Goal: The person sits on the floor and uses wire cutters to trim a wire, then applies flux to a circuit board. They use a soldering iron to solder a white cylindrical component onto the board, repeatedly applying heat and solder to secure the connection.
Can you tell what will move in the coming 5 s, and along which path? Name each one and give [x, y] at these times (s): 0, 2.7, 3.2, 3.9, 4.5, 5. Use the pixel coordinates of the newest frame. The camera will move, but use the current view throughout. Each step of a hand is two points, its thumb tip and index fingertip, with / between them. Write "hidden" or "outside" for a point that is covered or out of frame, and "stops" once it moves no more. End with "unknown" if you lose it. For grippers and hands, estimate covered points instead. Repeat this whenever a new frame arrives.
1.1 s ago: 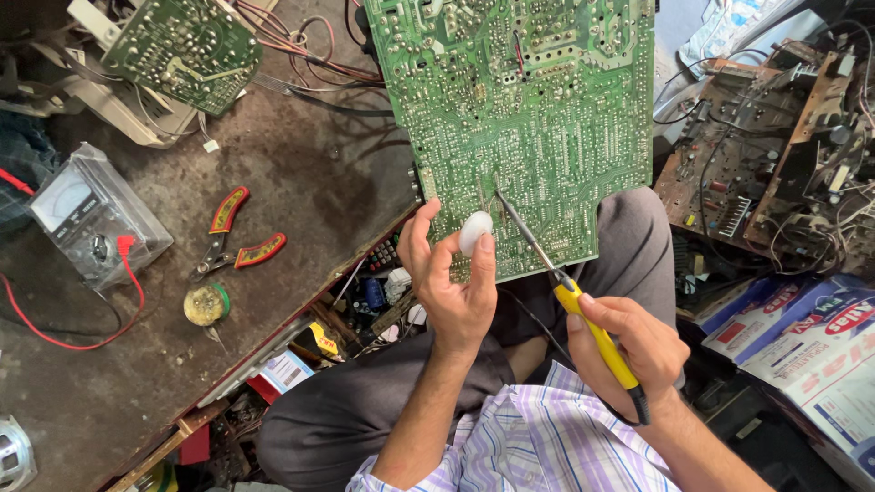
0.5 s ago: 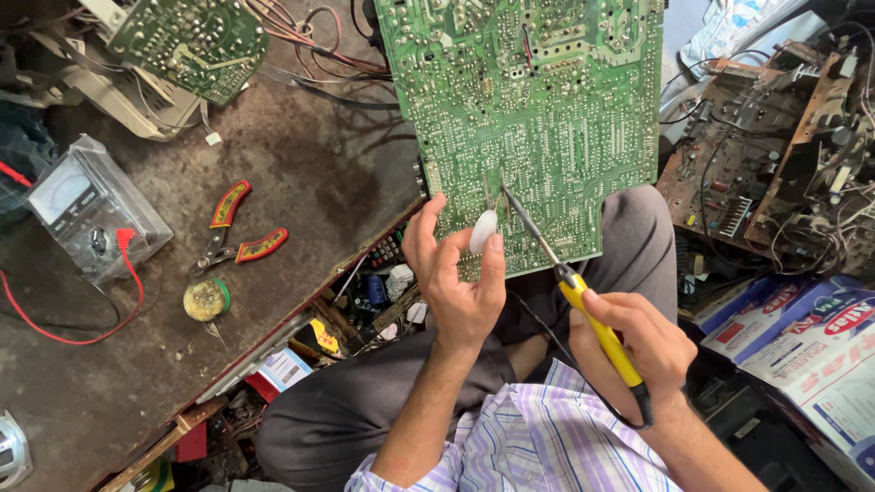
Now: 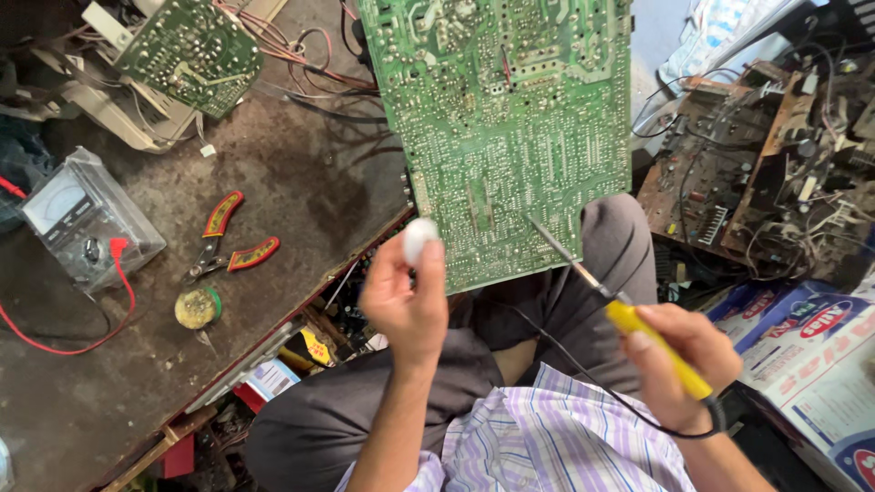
yellow-handled soldering iron: [625, 317] [514, 349] [476, 383] [480, 390] [505, 387] [660, 319]
small white spool of desoldering wick: [418, 242] hidden hidden hidden hidden [367, 317]
right hand: [644, 331]/[649, 313] [529, 358]/[523, 341] [485, 389]/[470, 390] [487, 396]/[476, 399] [522, 403]/[514, 397] [690, 333]/[667, 330]

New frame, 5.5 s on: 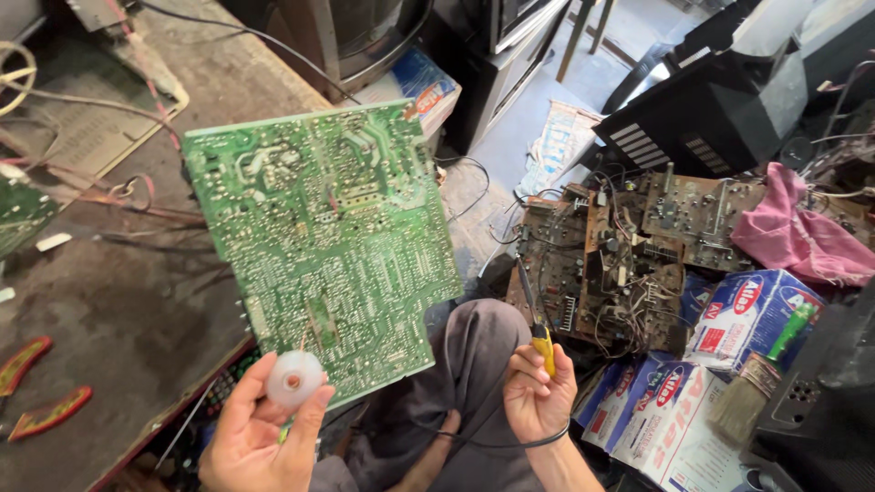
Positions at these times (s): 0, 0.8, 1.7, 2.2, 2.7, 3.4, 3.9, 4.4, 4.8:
yellow-handled soldering iron: [540, 339] [559, 339] [513, 388] [469, 397] [447, 391] [439, 386] [440, 382] [447, 378] [450, 370]
small white spool of desoldering wick: [294, 380] [297, 367] [331, 378] [346, 366] [339, 365] stops
left hand: [324, 398]/[274, 357] [323, 380]/[273, 345] [360, 385]/[307, 363] [372, 375]/[328, 352] [368, 372]/[321, 352] stops
right hand: [561, 347]/[547, 353] [574, 340]/[557, 352] [526, 407]/[525, 381] [479, 421]/[476, 398] [453, 405]/[452, 380] [447, 398]/[445, 379] [451, 395]/[449, 376] [462, 387]/[456, 370] [465, 377]/[456, 363]

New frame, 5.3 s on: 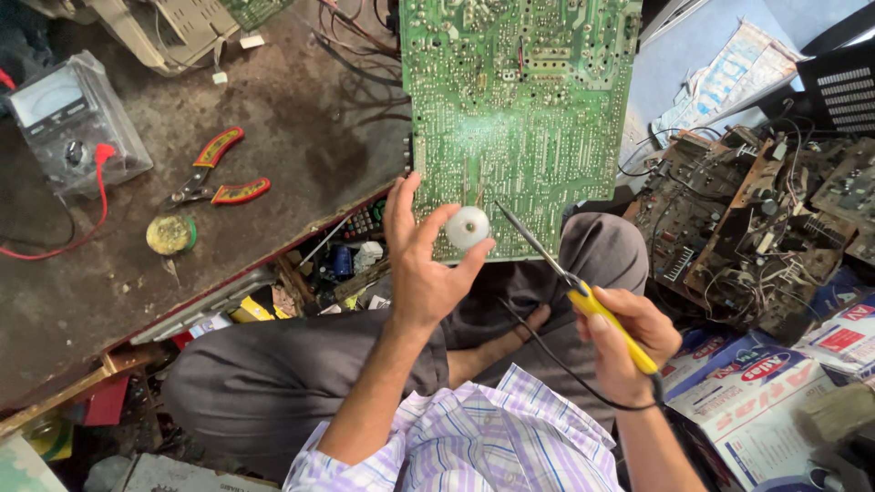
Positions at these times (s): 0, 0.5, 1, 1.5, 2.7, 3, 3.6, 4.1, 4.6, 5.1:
yellow-handled soldering iron: [584, 299] [621, 316] [611, 308] [575, 285] [566, 265] [571, 261] [570, 261] [566, 262] [550, 253] [556, 257]
small white spool of desoldering wick: [468, 228] [466, 230] [464, 232] [460, 218] [458, 219] [461, 221] [464, 220] [461, 220] [465, 207] [474, 208]
left hand: [486, 241]/[452, 204] [300, 349]/[249, 320] [479, 253]/[443, 220] [486, 228]/[440, 206] [485, 224]/[437, 203] [488, 225]/[439, 203] [491, 228]/[442, 202] [489, 227]/[441, 202] [494, 218]/[450, 195] [501, 223]/[460, 196]
right hand: [597, 314]/[600, 293] [639, 335]/[642, 316] [614, 323]/[629, 303] [581, 297]/[592, 278] [581, 276]/[582, 262] [589, 272]/[585, 257] [588, 272]/[584, 255] [583, 273]/[580, 256] [564, 265]/[562, 251] [569, 271]/[567, 256]

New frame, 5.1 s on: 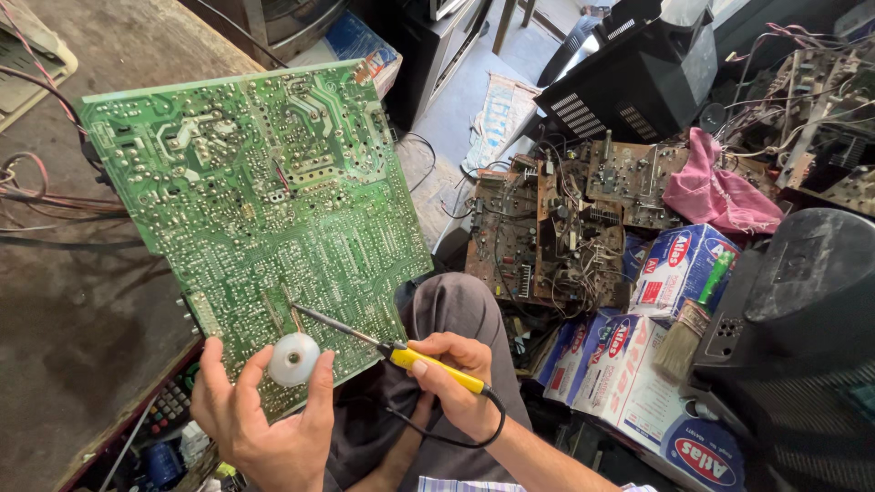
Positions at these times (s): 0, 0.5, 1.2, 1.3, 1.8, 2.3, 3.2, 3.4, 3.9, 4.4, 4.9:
yellow-handled soldering iron: [402, 357] [429, 356] [449, 363] [446, 359] [426, 363] [417, 360] [426, 341] [452, 354] [427, 351] [417, 347] [421, 338]
left hand: [330, 358]/[272, 356] [325, 362]/[263, 361] [320, 355]/[256, 357] [321, 354]/[258, 356] [329, 353]/[261, 354] [329, 353]/[262, 354] [331, 358]/[261, 358] [330, 362]/[260, 365] stops
right hand: [419, 365]/[411, 350] [445, 362]/[441, 342] [463, 375]/[461, 351] [456, 372]/[457, 349] [438, 370]/[436, 348] [428, 365]/[427, 345] [446, 350]/[440, 333] [469, 359]/[464, 342] [441, 353]/[438, 337] [430, 349]/[426, 335] [434, 336]/[429, 324]

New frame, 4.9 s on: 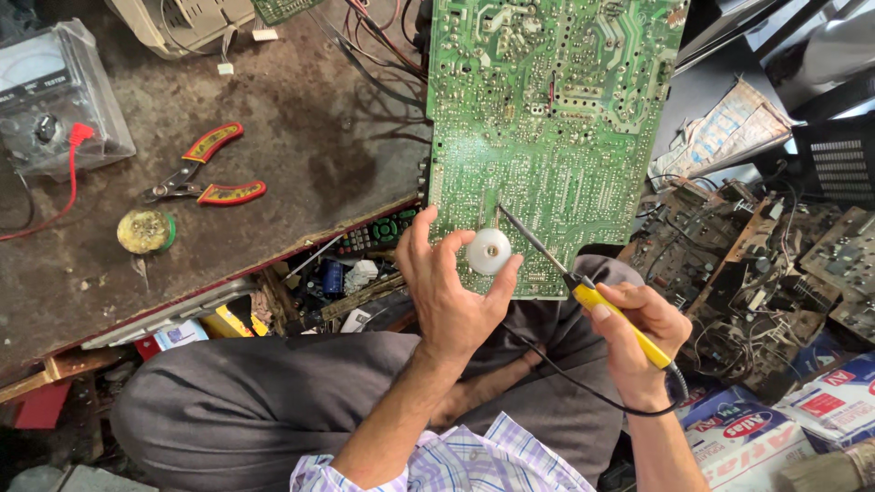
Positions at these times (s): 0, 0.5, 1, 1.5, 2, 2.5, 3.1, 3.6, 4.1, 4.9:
yellow-handled soldering iron: [588, 297] [617, 321] [601, 303] [589, 294] [586, 295] [590, 299] [588, 298] [585, 296] [583, 297] [603, 308]
right hand: [602, 302]/[603, 289] [634, 335]/[635, 323] [613, 310]/[616, 299] [606, 304]/[607, 292] [603, 306]/[605, 297] [607, 308]/[611, 295] [603, 307]/[608, 294] [601, 305]/[604, 291] [597, 301]/[602, 289] [621, 320]/[621, 307]

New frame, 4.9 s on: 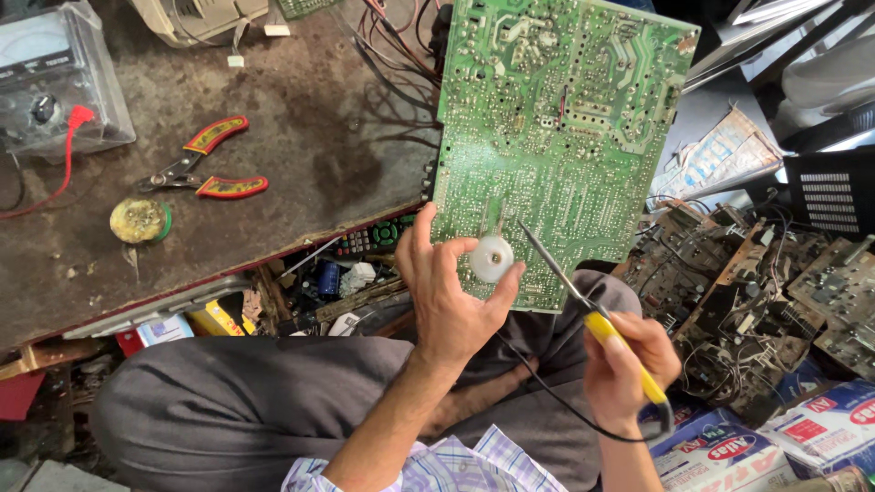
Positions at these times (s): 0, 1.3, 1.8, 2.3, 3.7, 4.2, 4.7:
yellow-handled soldering iron: [599, 325] [585, 315] [582, 312] [628, 350] [584, 331] [631, 380] [681, 382]
small white spool of desoldering wick: [492, 258] [493, 255] [495, 257] [460, 265] [126, 251] [386, 282] [480, 265]
left hand: [519, 267]/[470, 241] [524, 263]/[467, 238] [525, 264]/[471, 240] [481, 277]/[432, 246] [153, 260]/[109, 235] [403, 294]/[392, 258] [495, 268]/[488, 250]
right hand: [616, 337]/[617, 325] [601, 324]/[606, 313] [601, 318]/[599, 309] [647, 365]/[648, 356] [606, 338]/[609, 339] [650, 399]/[651, 384] [699, 399]/[704, 387]

